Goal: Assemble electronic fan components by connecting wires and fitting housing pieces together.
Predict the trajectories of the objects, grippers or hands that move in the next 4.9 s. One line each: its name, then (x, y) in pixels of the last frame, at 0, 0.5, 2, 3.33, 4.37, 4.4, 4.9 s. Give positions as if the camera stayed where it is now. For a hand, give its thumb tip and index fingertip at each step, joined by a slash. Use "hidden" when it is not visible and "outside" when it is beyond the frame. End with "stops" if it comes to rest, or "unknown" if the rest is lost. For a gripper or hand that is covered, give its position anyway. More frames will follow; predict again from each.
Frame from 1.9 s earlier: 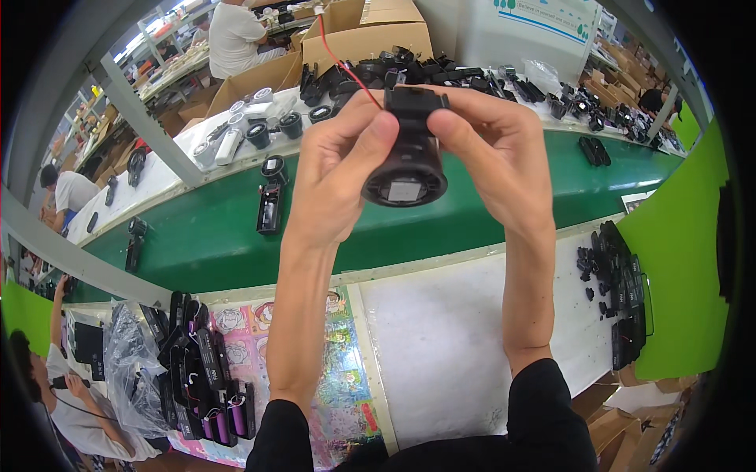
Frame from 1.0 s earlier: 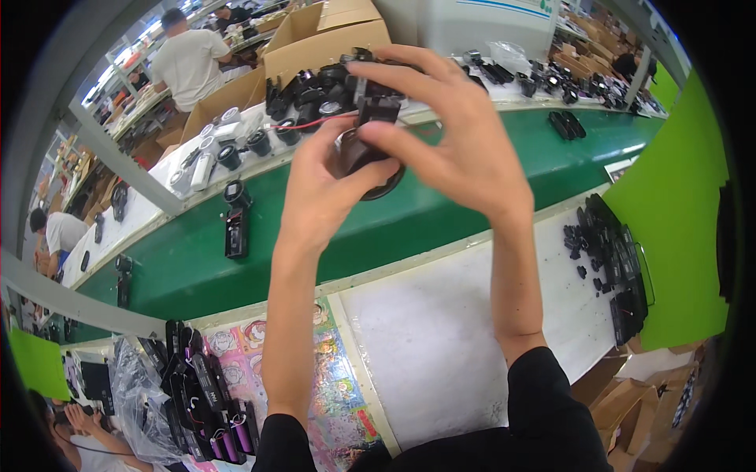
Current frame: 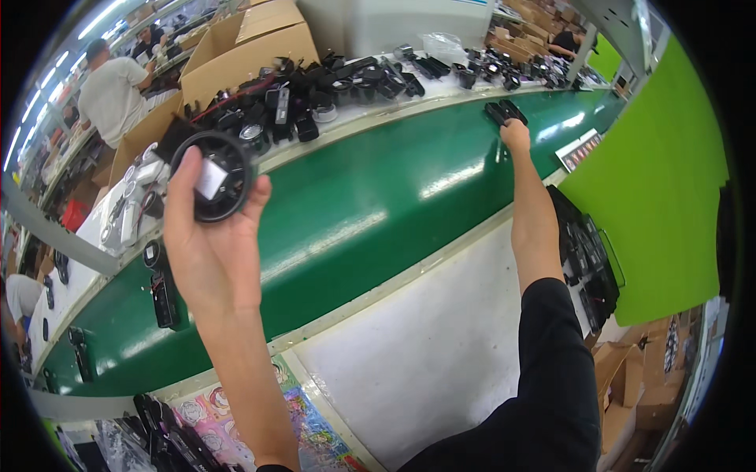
black round fan head with wires: (213, 175) (240, 163) (384, 86) (293, 145) (265, 143) (257, 143) (258, 172)
black fan handle housing: (497, 114) (443, 115) (311, 240) (269, 351) (297, 363) (292, 339) (294, 233)
small black hinge cover: (176, 138) (196, 135) (355, 52) (301, 184) (288, 176) (282, 175) hidden
left hand: (186, 158)/(198, 146) (217, 143)/(226, 134) (325, 246)/(302, 219) (321, 188)/(321, 173) (308, 173)/(319, 164) (297, 171)/(311, 164) (274, 183)/(289, 191)
right hand: (506, 127)/(506, 125) (457, 127)/(455, 123) (414, 66)/(379, 75) (293, 121)/(287, 87) (305, 112)/(307, 88) (308, 120)/(307, 102) (310, 218)/(313, 216)

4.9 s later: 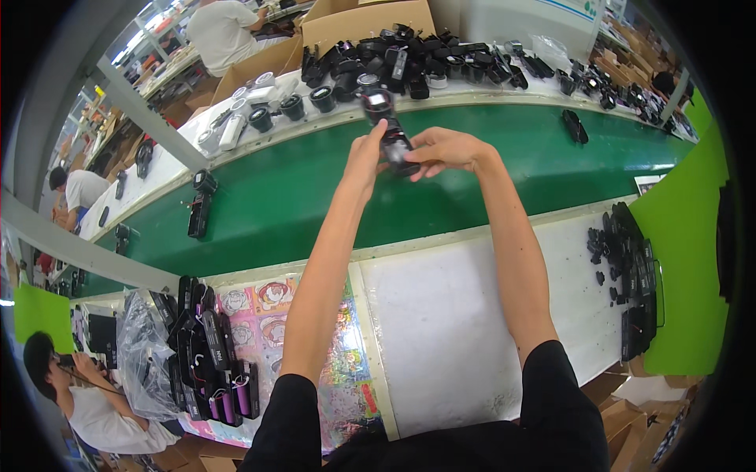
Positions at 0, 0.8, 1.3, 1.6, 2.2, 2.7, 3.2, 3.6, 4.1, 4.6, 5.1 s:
black round fan head with wires: (376, 101) (421, 120) (394, 120) stops
black fan handle housing: (398, 149) (433, 156) (405, 160) stops
black fan handle housing: (574, 126) (574, 126) (574, 126) (574, 126) (574, 126) (574, 126) (543, 126) (541, 224) (548, 253) stops
small black hinge cover: hidden hidden hidden hidden (303, 220) hidden hidden hidden hidden (433, 222) (444, 232)
left hand: (382, 122)/(391, 135) (122, 321)/(134, 325) (154, 356)/(152, 355) (140, 351)/(140, 348) (277, 210)/(273, 195) (395, 185)/(400, 186) (413, 193)/(414, 195) (417, 194)/(419, 194) (421, 194)/(423, 196) (426, 205)/(431, 194) (432, 221)/(446, 207)
right hand: (406, 158)/(407, 160) (454, 139)/(460, 138) (493, 85)/(491, 76) unknown

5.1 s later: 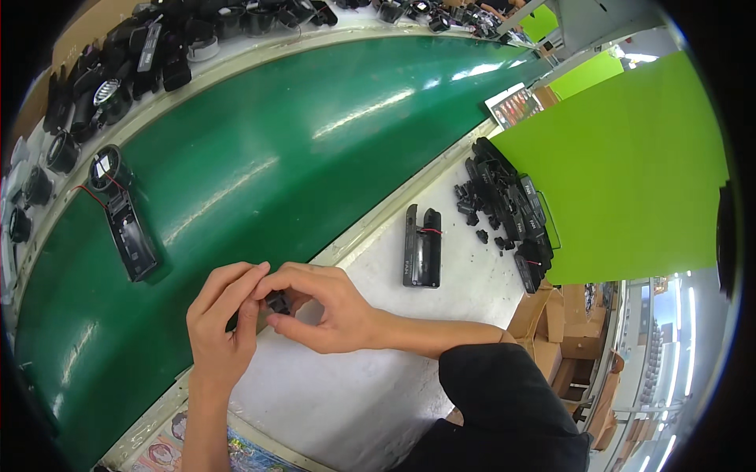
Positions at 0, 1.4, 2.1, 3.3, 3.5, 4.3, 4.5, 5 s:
black round fan head with wires: hidden hidden (522, 116) (522, 116) (522, 116) (485, 82) (477, 86) (419, 40)
small black hinge cover: (278, 303) (250, 288) (256, 267) (274, 274) (275, 281) hidden hidden hidden
left hand: (251, 291)/(262, 267) (230, 275)/(236, 285) (252, 289)/(243, 259) (264, 295)/(254, 261) (259, 293)/(253, 253) (301, 322)/(294, 291) (304, 330)/(293, 304) (307, 318)/(297, 294)
right hand: (275, 319)/(258, 291) (258, 300)/(249, 271) (271, 271)/(260, 247) (273, 290)/(260, 270) (273, 289)/(256, 283) (467, 82)/(477, 77) (468, 78)/(485, 72) (406, 46)/(421, 42)

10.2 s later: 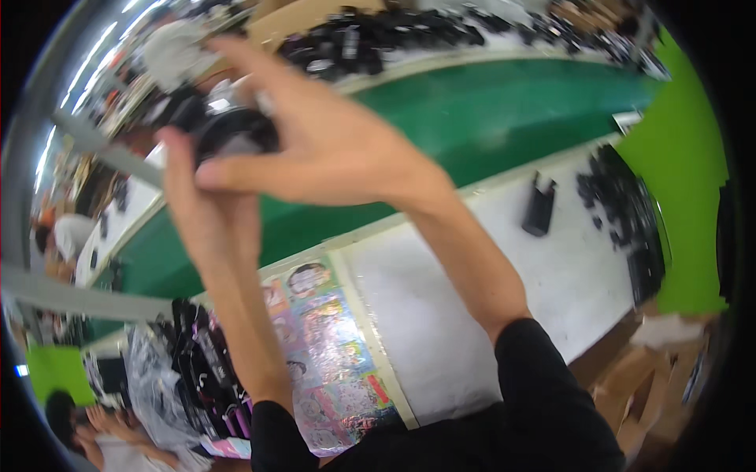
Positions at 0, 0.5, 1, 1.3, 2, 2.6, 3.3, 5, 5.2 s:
black fan handle housing: (540, 206) (556, 210) (440, 145) (313, 143) (311, 159) (310, 159) (283, 147) (311, 162) (311, 162)
black round fan head with wires: (234, 136) outside outside outside (360, 16) (355, 14) (269, 31) (321, 115) (321, 115)
small black hinge cover: (177, 110) outside outside (402, 26) (358, 82) (352, 83) (284, 81) hidden hidden
left hand: (160, 137)/(196, 101) (557, 207)/(518, 164) (462, 150)/(437, 123) (350, 106)/(370, 85) (365, 83)/(379, 82) (341, 80)/(364, 71) (271, 91)/(286, 76) unknown
right hand: (217, 179)/(226, 63) (352, 26)/outside outside outside (338, 14)/outside (327, 17)/outside (292, 88)/(303, 47) unknown

